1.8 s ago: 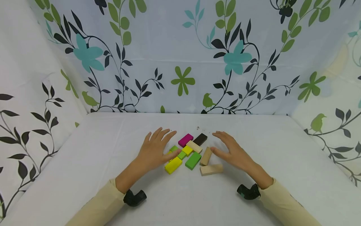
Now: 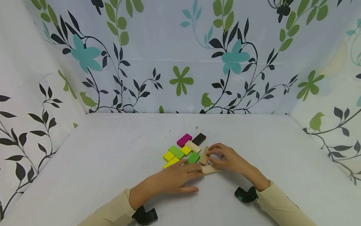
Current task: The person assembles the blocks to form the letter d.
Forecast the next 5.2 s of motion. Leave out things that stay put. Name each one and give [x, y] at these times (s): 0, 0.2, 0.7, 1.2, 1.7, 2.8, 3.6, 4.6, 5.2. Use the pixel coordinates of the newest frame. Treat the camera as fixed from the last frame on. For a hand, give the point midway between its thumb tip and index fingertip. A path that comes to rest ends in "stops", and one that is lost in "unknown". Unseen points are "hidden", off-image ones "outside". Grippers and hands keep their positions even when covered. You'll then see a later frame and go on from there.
tan wooden block: [205, 156] [205, 154] [211, 152] [213, 151] stops
left hand: [198, 182] [198, 182] [200, 186] [201, 187] [204, 192] [216, 193] [216, 192] [216, 192] [217, 179]
right hand: [206, 157] [207, 156] [211, 153] [213, 151] [214, 151] [213, 151] [213, 152] [212, 159] [213, 160]

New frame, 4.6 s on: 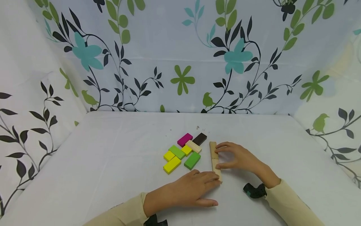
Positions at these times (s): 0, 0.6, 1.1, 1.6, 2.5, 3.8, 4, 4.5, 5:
dark brown block: [200, 139] [200, 139] [200, 139] [200, 139] [203, 138] [206, 136] [207, 135] [211, 136] [212, 136]
left hand: [216, 192] [217, 180] [210, 165] [207, 155] [197, 145] [203, 144] [204, 143] [208, 145] [209, 146]

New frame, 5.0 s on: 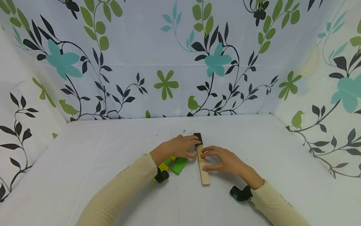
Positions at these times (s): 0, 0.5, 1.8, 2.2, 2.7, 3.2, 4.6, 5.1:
cream wooden block: hidden hidden [184, 153] [187, 150] [188, 149] [189, 144] [187, 140] [190, 131]
left hand: [195, 149] [196, 148] [181, 151] [185, 150] [186, 148] [186, 144] [185, 140] [188, 133]

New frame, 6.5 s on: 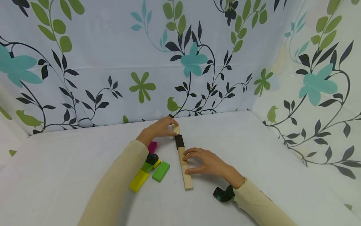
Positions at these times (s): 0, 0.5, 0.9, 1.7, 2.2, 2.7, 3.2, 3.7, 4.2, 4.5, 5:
green block: [161, 171] [161, 171] [161, 171] [161, 171] [161, 171] [161, 171] [161, 171] [162, 169] [163, 166] [164, 162] [166, 157]
left hand: [174, 130] [175, 131] [176, 132] [173, 130] [173, 139] [173, 147] [169, 166] [163, 174] [164, 168] [165, 164] [167, 159]

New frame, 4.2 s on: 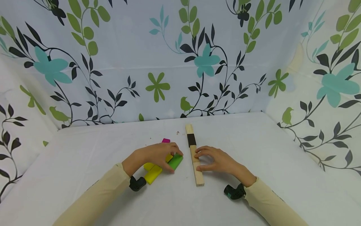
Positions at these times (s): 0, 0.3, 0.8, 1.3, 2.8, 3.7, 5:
green block: [175, 162] [176, 159] [178, 154] [178, 150] [180, 146] stops
light green block: [159, 162] [159, 162] [159, 162] [159, 162] [159, 162] [161, 157] [163, 154]
left hand: [176, 165] [177, 161] [179, 156] [179, 151] [177, 148] [161, 158] [164, 156]

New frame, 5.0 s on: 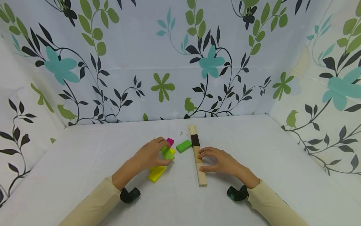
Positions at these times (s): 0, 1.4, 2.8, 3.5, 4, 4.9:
light green block: [168, 153] [173, 162] [172, 158] stops
left hand: [168, 155] [172, 163] [170, 159] [165, 164] [162, 176] [155, 177]

